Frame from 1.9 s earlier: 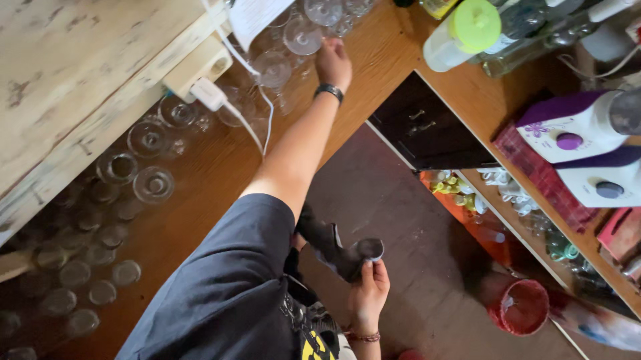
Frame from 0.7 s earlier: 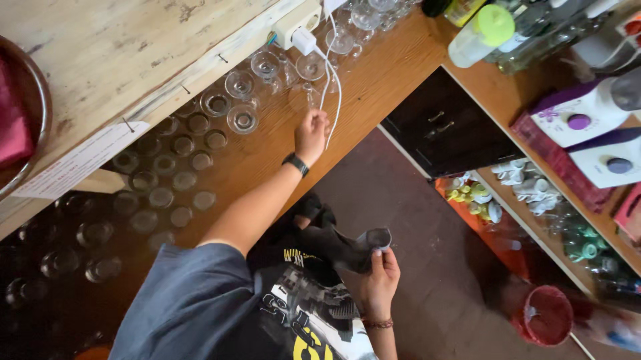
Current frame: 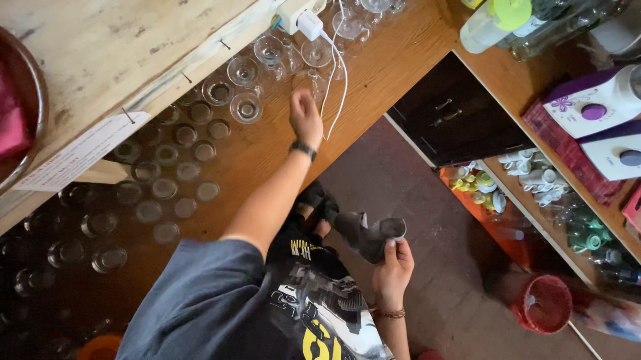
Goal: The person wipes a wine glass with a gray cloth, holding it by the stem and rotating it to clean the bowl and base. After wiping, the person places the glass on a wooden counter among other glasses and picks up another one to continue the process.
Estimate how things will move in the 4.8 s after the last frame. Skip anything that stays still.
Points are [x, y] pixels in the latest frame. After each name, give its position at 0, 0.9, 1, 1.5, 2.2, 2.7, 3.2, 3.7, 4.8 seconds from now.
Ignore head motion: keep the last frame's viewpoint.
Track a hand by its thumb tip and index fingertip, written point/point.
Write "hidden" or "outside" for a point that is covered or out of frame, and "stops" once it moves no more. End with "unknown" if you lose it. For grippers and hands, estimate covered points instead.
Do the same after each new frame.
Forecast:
clear stemmed wine glass: [312, 69] [304, 85] [295, 91] [324, 189] [346, 216] [346, 217] [349, 217] [349, 220] [357, 222]
gray cloth: [369, 237] [363, 228] [360, 225] [377, 229] [375, 236] [377, 231] [364, 236] [367, 239] [441, 234]
left hand: [312, 96]/[311, 94] [312, 73]/[306, 69] [302, 87]/[297, 84] [332, 188]/[331, 184] [354, 232]/[372, 227] [351, 230]/[373, 223] [356, 227]/[370, 221] [355, 231]/[366, 227] [367, 235]/[371, 233]
right hand: [392, 242]/[388, 233] [384, 236]/[380, 226] [383, 231]/[378, 222] [399, 237]/[396, 229] [365, 254]/[374, 231] [354, 253]/[373, 225] [364, 250]/[371, 229] [374, 241]/[379, 231] [468, 257]/[468, 246]

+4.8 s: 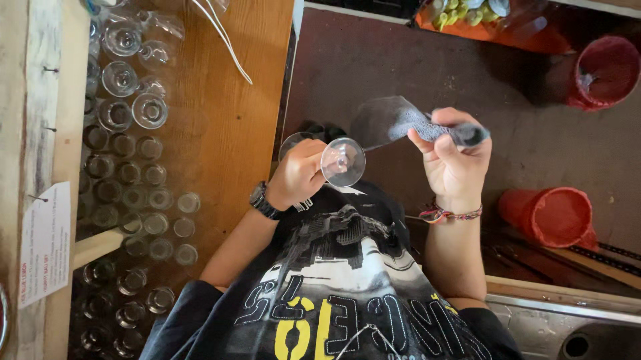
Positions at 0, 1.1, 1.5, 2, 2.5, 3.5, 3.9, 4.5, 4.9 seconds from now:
clear stemmed wine glass: [325, 160] [311, 163] stops
gray cloth: [411, 123] [342, 160] [344, 167] [344, 162] [342, 174] [347, 171] [347, 172] [339, 170] [340, 160]
left hand: [340, 167]/[343, 162] [329, 168]/[338, 154] [329, 171]/[339, 156] [330, 167]/[336, 157] [331, 163]/[338, 150] [327, 163]/[337, 149] [327, 161]/[338, 150] [337, 174]/[340, 165] [339, 165]/[343, 152]
right hand: [449, 131]/[446, 118] [339, 191]/[344, 155] [331, 189]/[339, 149] [334, 179]/[336, 145] [338, 176]/[338, 162] [336, 175]/[344, 168] [342, 173]/[343, 154] [330, 184]/[344, 135] [329, 176]/[342, 126]

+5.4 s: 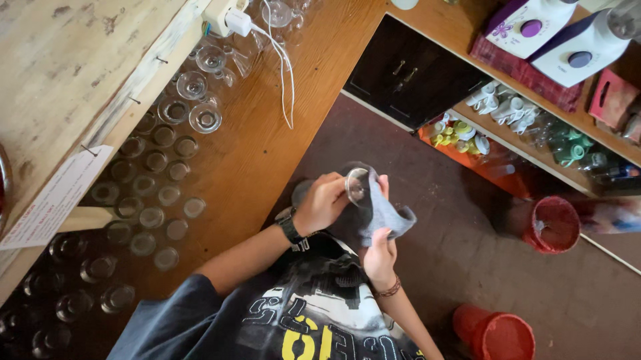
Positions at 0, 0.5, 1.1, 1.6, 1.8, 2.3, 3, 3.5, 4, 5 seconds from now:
clear stemmed wine glass: [343, 191] [358, 198] [357, 199] [362, 203] [369, 205] [385, 203] [373, 210] [364, 213] [359, 209] [354, 206]
gray cloth: [383, 211] [385, 204] [378, 206] [378, 207] [384, 211] [396, 214] [382, 222] [376, 222] [364, 222] [360, 226]
left hand: [352, 195]/[359, 186] [361, 199]/[360, 193] [361, 201]/[356, 195] [366, 203]/[358, 195] [366, 207]/[364, 199] [367, 216]/[379, 204] [370, 217]/[373, 178] [371, 229]/[375, 189] [366, 224]/[366, 185] [363, 212]/[359, 189]
right hand: [385, 226]/[376, 186] [385, 216]/[367, 202] [358, 224]/[356, 208] [356, 215]/[362, 201] [359, 214]/[372, 196] [374, 210]/[377, 201] [367, 216]/[366, 214] [358, 218]/[360, 210] [346, 219]/[349, 210] [330, 231]/[333, 206]

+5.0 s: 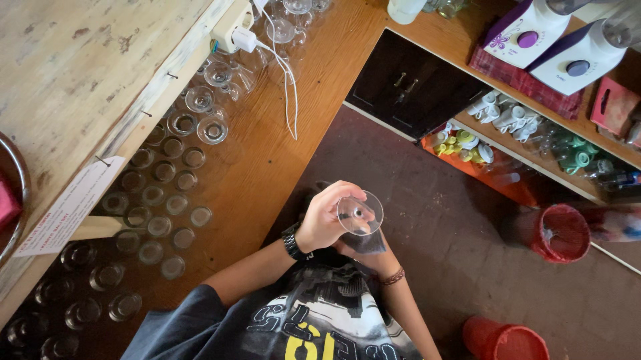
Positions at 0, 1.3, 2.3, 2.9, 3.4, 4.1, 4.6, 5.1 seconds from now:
clear stemmed wine glass: [359, 217] [356, 202] [336, 188] [337, 189] [337, 189] [338, 189] [336, 187] [332, 187]
gray cloth: [365, 237] [373, 226] [365, 212] [369, 208] [372, 207] [374, 210] [377, 210] [380, 211]
left hand: [367, 224]/[363, 200] [358, 206]/[366, 198] [338, 184]/[342, 180] [341, 186]/[343, 182] [342, 186]/[343, 182] [344, 187]/[341, 183] [342, 184]/[336, 183] [336, 179]/[333, 176]
right hand: [335, 243]/[338, 218] [345, 236]/[352, 212] [366, 218]/[356, 207] [377, 216]/[363, 219] [376, 214]/[367, 218] [375, 214]/[368, 225] [377, 218]/[372, 231] [383, 220]/[377, 231]

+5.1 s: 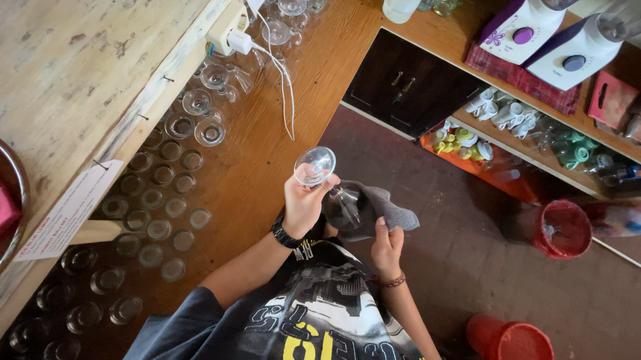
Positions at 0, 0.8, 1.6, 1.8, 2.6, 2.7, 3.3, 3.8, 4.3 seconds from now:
clear stemmed wine glass: [330, 186] [334, 188] [352, 198] [356, 196] [354, 196] [352, 197] [360, 208] [355, 203] [352, 201]
gray cloth: [379, 210] [368, 203] [388, 211] [392, 214] [385, 217] [383, 217] [383, 223] [378, 225] [377, 224]
left hand: [333, 178]/[330, 175] [336, 182]/[331, 179] [355, 196]/[349, 190] [359, 193]/[355, 185] [358, 192]/[353, 187] [357, 192]/[351, 186] [359, 204]/[366, 199] [355, 200]/[356, 194] [352, 198]/[351, 194]
right hand: [382, 219]/[376, 229] [382, 223]/[381, 197] [388, 221]/[375, 201] [387, 229]/[379, 202] [377, 227]/[380, 208] [377, 225]/[379, 208] [394, 218]/[388, 210] [389, 221]/[380, 209] [384, 223]/[381, 210]

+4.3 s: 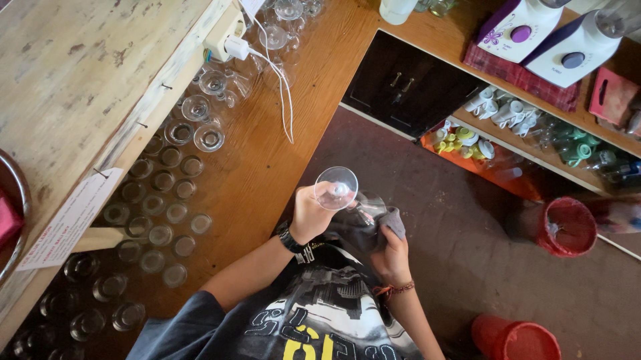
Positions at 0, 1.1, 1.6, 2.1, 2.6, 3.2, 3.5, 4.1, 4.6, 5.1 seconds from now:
clear stemmed wine glass: [351, 203] [363, 217] [358, 208] [351, 202] [354, 203] [360, 210] [359, 208] [364, 215] [367, 216] [362, 219]
gray cloth: [377, 225] [385, 227] [391, 218] [394, 220] [392, 227] [390, 235] [389, 232] [393, 237] [389, 235] [383, 233]
left hand: [350, 200]/[349, 195] [362, 218]/[370, 217] [358, 208]/[359, 202] [348, 203]/[354, 195] [352, 206]/[357, 199] [359, 215]/[362, 209] [362, 214]/[364, 208] [367, 222]/[368, 215] [358, 216]/[369, 213] [358, 214]/[366, 213]
right hand: [384, 224]/[380, 211] [396, 220]/[390, 212] [394, 223]/[395, 210] [398, 236]/[402, 216] [368, 218]/[382, 201] [375, 223]/[378, 199] [403, 225]/[380, 200] [397, 232]/[386, 211] [389, 231]/[383, 221] [388, 228]/[379, 221]

